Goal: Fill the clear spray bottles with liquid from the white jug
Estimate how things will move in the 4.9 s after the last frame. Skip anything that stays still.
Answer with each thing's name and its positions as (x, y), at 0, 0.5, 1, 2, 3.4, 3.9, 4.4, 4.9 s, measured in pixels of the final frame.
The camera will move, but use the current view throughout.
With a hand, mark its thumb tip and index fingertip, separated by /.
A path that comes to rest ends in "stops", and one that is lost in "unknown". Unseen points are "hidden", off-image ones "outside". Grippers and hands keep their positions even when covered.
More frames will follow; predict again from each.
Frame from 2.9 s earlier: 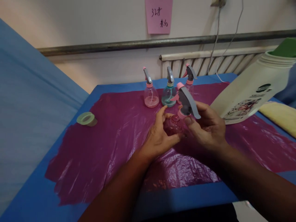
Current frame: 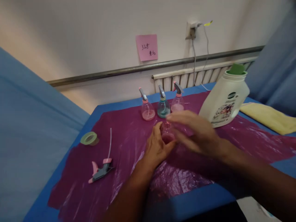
white jug with green spout: (225, 100) (219, 100) (224, 101) (219, 108) (220, 98) (219, 97) stops
right hand: (174, 133)/(165, 123) (240, 93)/(237, 97) (233, 100)/(233, 104) (230, 94)/(232, 91) (227, 80)/(234, 76) (228, 79)/(231, 74) (229, 76)/(233, 74) (228, 75)/(235, 73)

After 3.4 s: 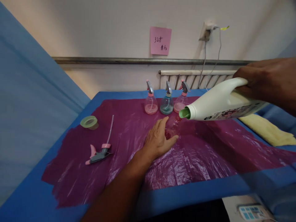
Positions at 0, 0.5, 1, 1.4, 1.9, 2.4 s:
right hand: (235, 86)/(241, 83) (236, 84)/(239, 81) (238, 82)/(241, 81) (237, 80)/(244, 80) (240, 78)/(243, 80) (238, 77)/(242, 81)

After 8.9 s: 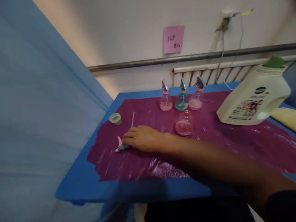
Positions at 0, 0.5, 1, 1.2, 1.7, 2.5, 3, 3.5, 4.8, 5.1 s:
gray and pink spray head with tube: (124, 146) (116, 140) (257, 24) (243, 41) (190, 95) (186, 103) (187, 103) stops
right hand: (133, 144)/(127, 144) (129, 138)/(120, 139) (228, 55)/(233, 46) (223, 63)/(224, 59) (188, 104)/(186, 99) (187, 113)/(182, 105) (185, 114)/(186, 107) (187, 112)/(188, 105) (189, 111)/(188, 100) (186, 115)/(189, 101)

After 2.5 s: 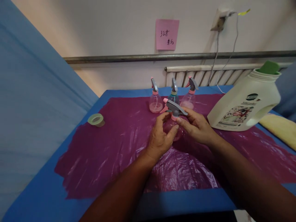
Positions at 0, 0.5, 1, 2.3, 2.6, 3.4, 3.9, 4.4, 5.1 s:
right hand: (175, 120)/(171, 111) (174, 121)/(175, 113) (175, 119)/(177, 110) (177, 119)/(177, 105) (174, 122)/(178, 106) (177, 120)/(178, 105) (175, 121)/(178, 106) (174, 122)/(177, 108) (175, 122)/(177, 110)

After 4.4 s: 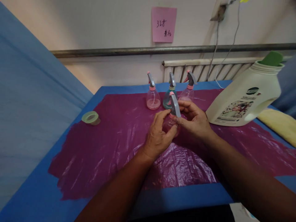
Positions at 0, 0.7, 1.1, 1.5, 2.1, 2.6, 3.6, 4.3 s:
left hand: (175, 125)/(171, 111) (175, 125)/(171, 111) (174, 125)/(171, 111) (175, 126)/(172, 110) (166, 124)/(156, 96) (160, 130)/(160, 101) (150, 145)/(150, 129) (149, 190)/(144, 201)
right hand: (172, 119)/(175, 104) (173, 118)/(175, 106) (172, 119)/(178, 105) (175, 121)/(182, 98) (187, 121)/(204, 91) (192, 120)/(210, 92) (208, 140)/(203, 132) (223, 171)/(222, 170)

